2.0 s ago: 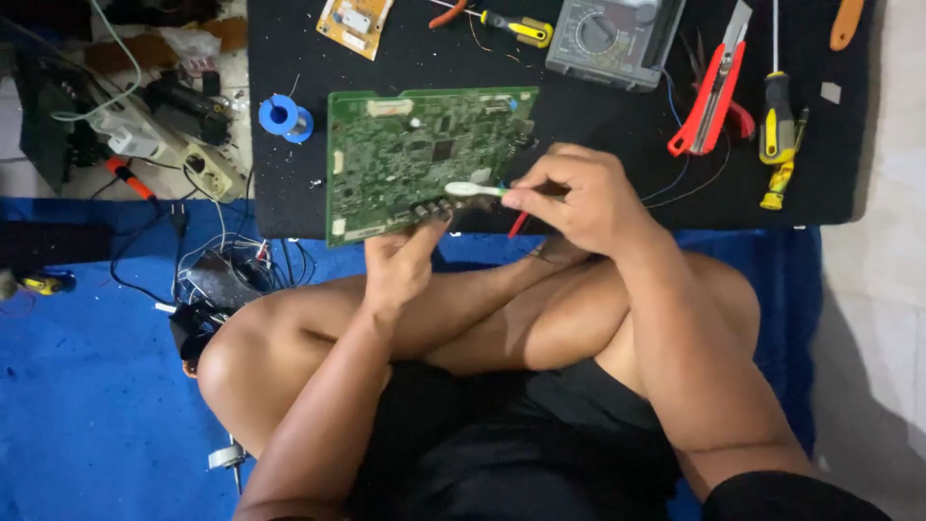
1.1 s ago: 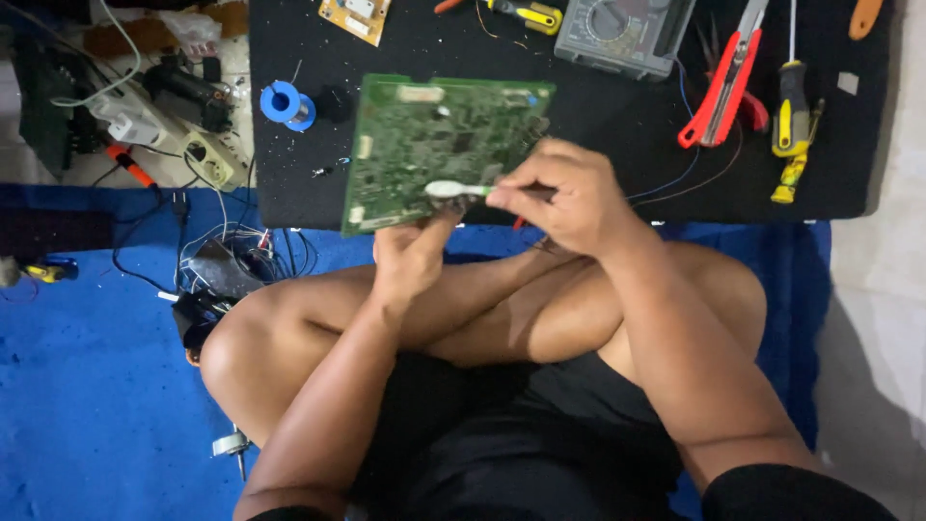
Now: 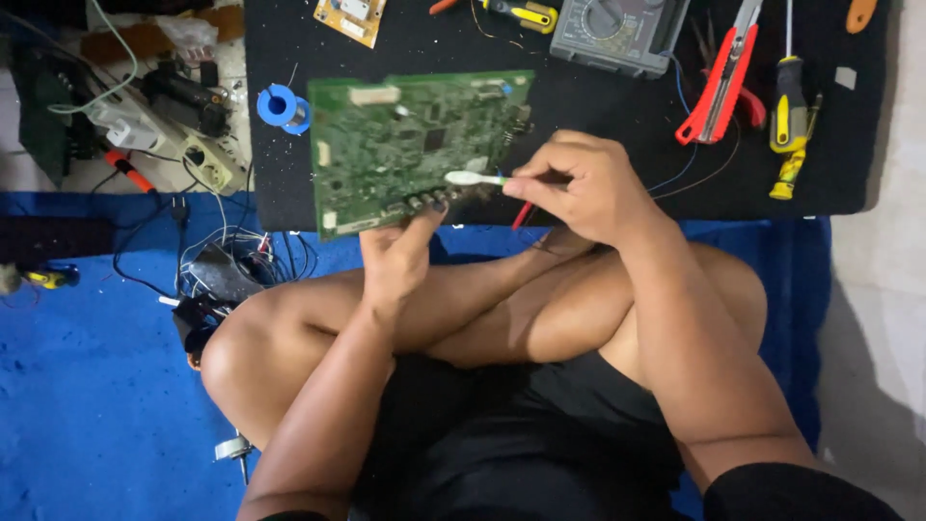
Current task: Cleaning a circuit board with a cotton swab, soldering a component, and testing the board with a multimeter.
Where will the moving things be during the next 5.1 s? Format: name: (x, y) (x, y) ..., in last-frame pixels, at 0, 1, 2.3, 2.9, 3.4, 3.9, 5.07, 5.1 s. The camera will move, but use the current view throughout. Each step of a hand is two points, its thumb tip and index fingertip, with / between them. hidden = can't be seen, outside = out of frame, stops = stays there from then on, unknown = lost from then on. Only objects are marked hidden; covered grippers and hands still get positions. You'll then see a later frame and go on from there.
green circuit board: (417, 149) (426, 149) (425, 136) (433, 149) (459, 171) (451, 172) (465, 190) (464, 191)
green and white toothbrush: (508, 181) (497, 189) (550, 135) (528, 158) (517, 167) (503, 185) (531, 152) (524, 162)
left hand: (444, 204)/(442, 212) (449, 211)/(445, 201) (445, 206)/(432, 181) (436, 219)/(429, 193) (397, 196)/(435, 183) (360, 186)/(430, 171) (391, 188)/(473, 185) (389, 187)/(472, 181)
right hand: (505, 188)/(523, 180) (496, 195)/(511, 188) (555, 134)/(562, 128) (532, 157)/(538, 154) (518, 168)/(525, 162) (505, 191)/(511, 183) (526, 156)/(539, 156) (521, 162)/(535, 162)

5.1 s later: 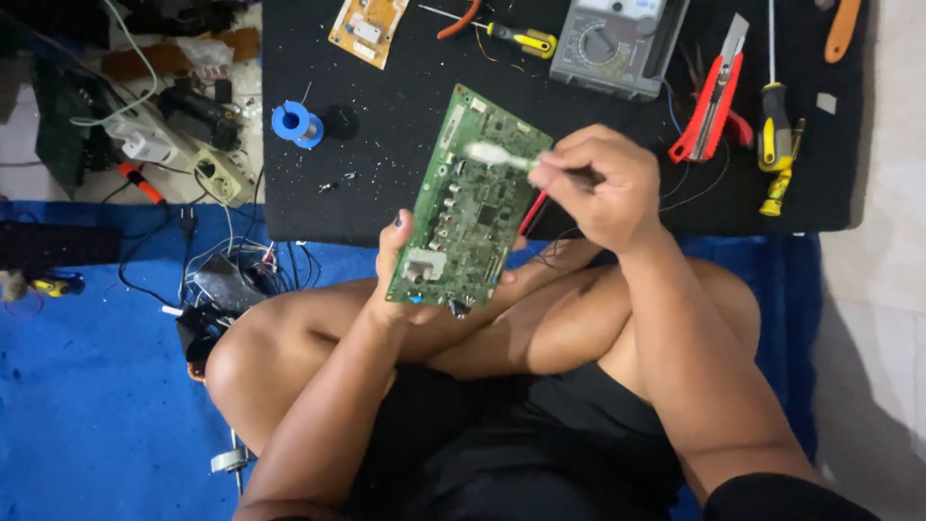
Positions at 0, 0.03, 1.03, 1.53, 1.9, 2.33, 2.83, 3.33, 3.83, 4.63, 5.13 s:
green circuit board: (470, 203) (469, 203) (472, 202) (475, 204) (470, 201) (457, 194) (459, 191) (458, 179) stops
green and white toothbrush: (534, 166) (527, 176) (546, 159) (525, 183) (536, 174) (527, 198) (514, 221) (539, 184) (523, 207) (539, 186) (519, 221)
left hand: (399, 200)/(478, 197) (397, 198)/(477, 194) (418, 192)/(482, 193) (410, 202)/(476, 204) (424, 230)/(473, 199) (439, 243)/(456, 162) (443, 238)/(458, 159) (440, 227)/(454, 154) (449, 227)/(464, 154) stops
right hand: (529, 170)/(542, 171) (525, 176)/(538, 176) (547, 162)/(561, 161) (525, 184)/(541, 183) (539, 171)/(552, 175) (527, 198)/(538, 198) (518, 219)/(527, 218) (548, 182)/(559, 187) (522, 209)/(535, 206) (541, 189)/(554, 183) (514, 221)/(529, 218)

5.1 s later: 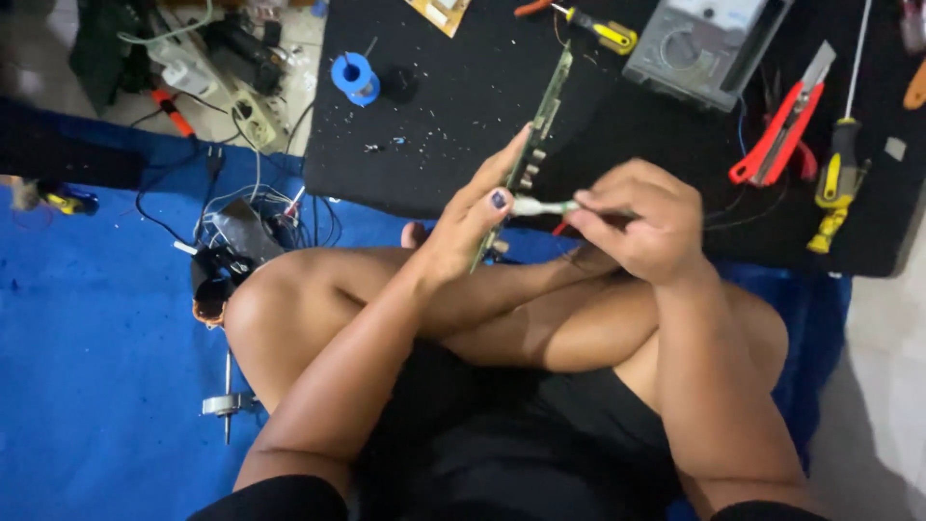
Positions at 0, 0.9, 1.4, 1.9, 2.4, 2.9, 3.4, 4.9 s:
green circuit board: (527, 159) (518, 142) (528, 151) (521, 136) (525, 148) (509, 132) (505, 139) (520, 145)
green and white toothbrush: (573, 207) (611, 149) (574, 203) (575, 179) (619, 136) (560, 194) (556, 193) (583, 170)
left hand: (506, 194)/(529, 131) (499, 171)/(513, 118) (506, 186)/(531, 124) (498, 169)/(510, 122) (499, 177)/(520, 125) (467, 162)/(503, 132) (467, 166)/(498, 136) (494, 177)/(513, 124)
right hand: (569, 206)/(585, 205) (614, 145)/(629, 151) (573, 201)/(588, 201) (576, 176)/(595, 184) (623, 140)/(641, 149) (559, 195)/(577, 193) (555, 196)/(577, 193) (575, 176)/(598, 173)

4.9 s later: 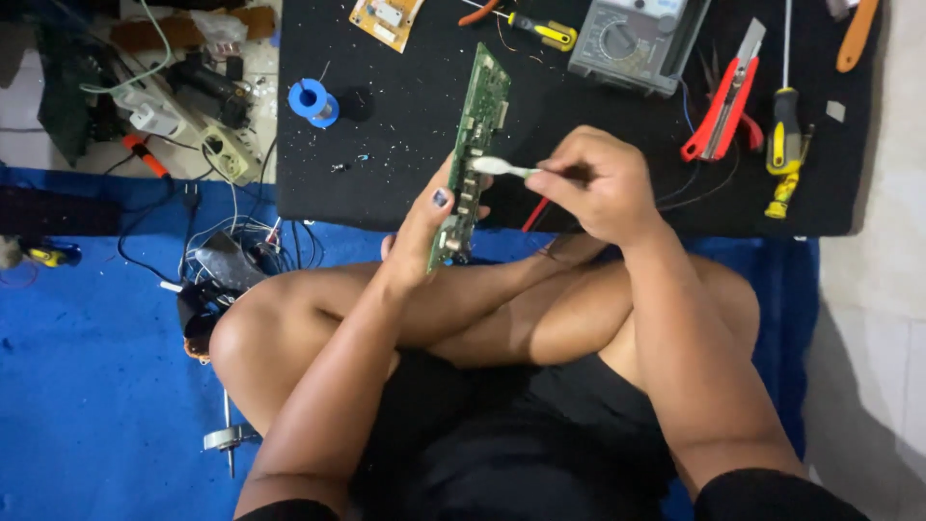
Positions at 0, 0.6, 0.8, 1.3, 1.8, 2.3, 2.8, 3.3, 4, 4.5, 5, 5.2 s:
green circuit board: (472, 156) (414, 172) (386, 189) (404, 198) (435, 180) (451, 136) (449, 115) (444, 113) (446, 116) (465, 138) (475, 146) (475, 148)
green and white toothbrush: (532, 174) (575, 142) (583, 156) (609, 173) (593, 175) (553, 151) (534, 118) (507, 139) (547, 116) (515, 156) (544, 116) (515, 151)
left hand: (449, 188)/(464, 139) (367, 188)/(421, 154) (331, 200)/(401, 170) (335, 215)/(378, 176) (386, 222)/(391, 174) (425, 180)/(418, 125) (429, 167)/(418, 110) (427, 164)/(417, 106) (423, 167)/(410, 106) (422, 156)/(421, 117) (429, 163)/(431, 130) (431, 162)/(434, 129)
right hand: (526, 180)/(547, 174) (569, 153)/(593, 156) (576, 168)/(600, 169) (598, 184)/(623, 185) (587, 188)/(606, 181) (554, 159)/(564, 150) (533, 123)/(546, 122) (510, 144)/(519, 146) (548, 126)/(564, 124) (522, 166)/(531, 157) (548, 127)/(559, 124) (517, 163)/(528, 154)

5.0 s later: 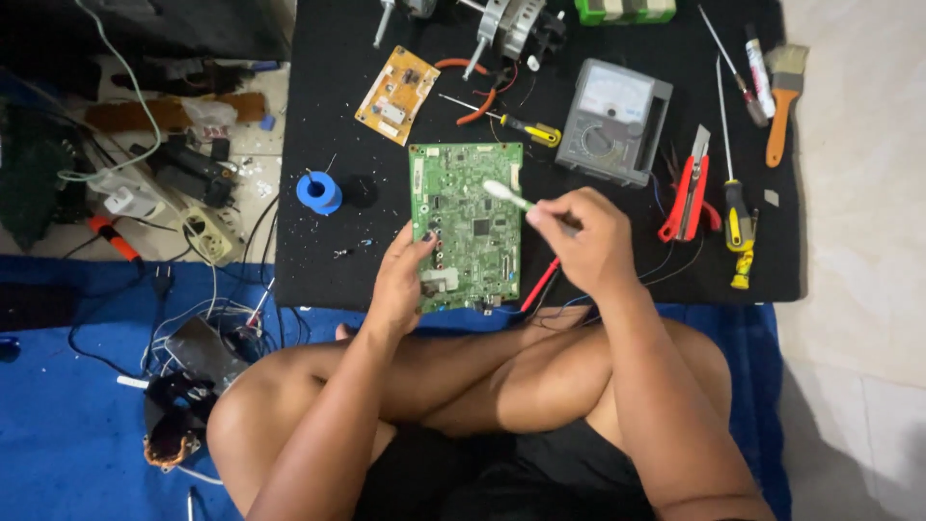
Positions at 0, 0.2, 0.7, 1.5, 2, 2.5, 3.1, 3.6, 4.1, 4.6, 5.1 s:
green circuit board: (466, 226) (465, 227) (469, 233) (470, 240) (470, 236) (472, 237) (472, 240) (479, 244) (480, 246) (490, 257) (493, 263)
green and white toothbrush: (531, 207) (508, 233) (522, 212) (518, 224) (554, 194) (544, 204) (574, 199) (551, 213) (545, 214) (573, 202) (580, 201)
left hand: (428, 239)/(427, 211) (429, 239)/(429, 211) (432, 244)/(436, 217) (432, 248)/(441, 225) (433, 244)/(441, 219) (434, 244)/(441, 218) (437, 248)/(446, 223) (440, 255)/(450, 232) (443, 256)/(455, 234) (456, 267)/(471, 251) (464, 269)/(479, 257)
right hand: (534, 215)/(544, 213) (509, 242)/(518, 235) (527, 214)/(539, 224) (517, 231)/(532, 235) (553, 204)/(571, 206) (544, 213)/(561, 216) (572, 209)/(586, 208) (557, 222)/(569, 221) (547, 219)/(561, 218) (533, 214)/(542, 195) (535, 216)/(544, 207)

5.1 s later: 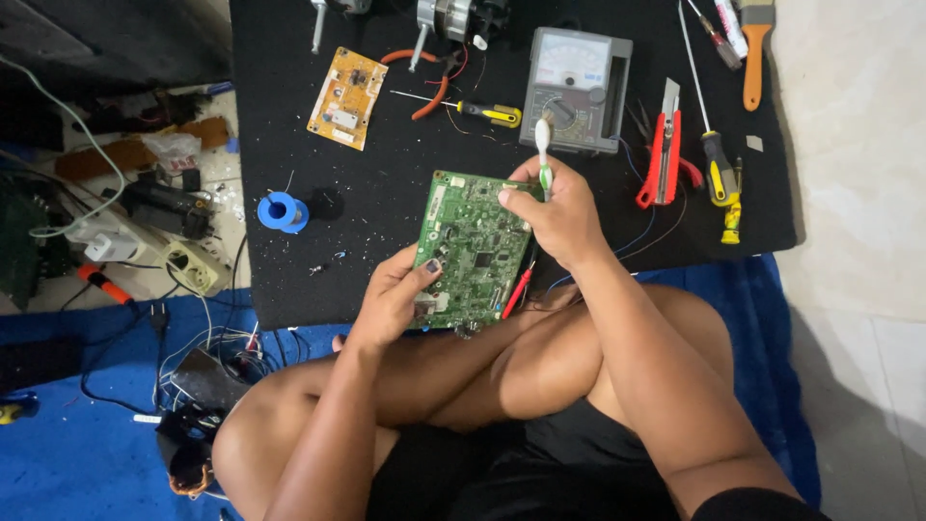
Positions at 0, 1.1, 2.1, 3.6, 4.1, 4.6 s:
green circuit board: (473, 252) (470, 251) (450, 218) (453, 225) stops
green and white toothbrush: (546, 177) (539, 178) (687, 151) (732, 172) stops
soldering iron with light blue handle: hidden hidden hidden (285, 141) (186, 105) (301, 218)
left hand: (435, 264)/(450, 250) (433, 267)/(448, 258) (411, 248)/(375, 209) (299, 179)/(289, 179) (215, 170)/(216, 166) (343, 324)/(339, 300)
right hand: (503, 199)/(513, 188) (500, 200)/(511, 193) (619, 168)/(643, 138) (599, 159)/(601, 151) (603, 165)/(608, 151) (509, 287)/(513, 269)

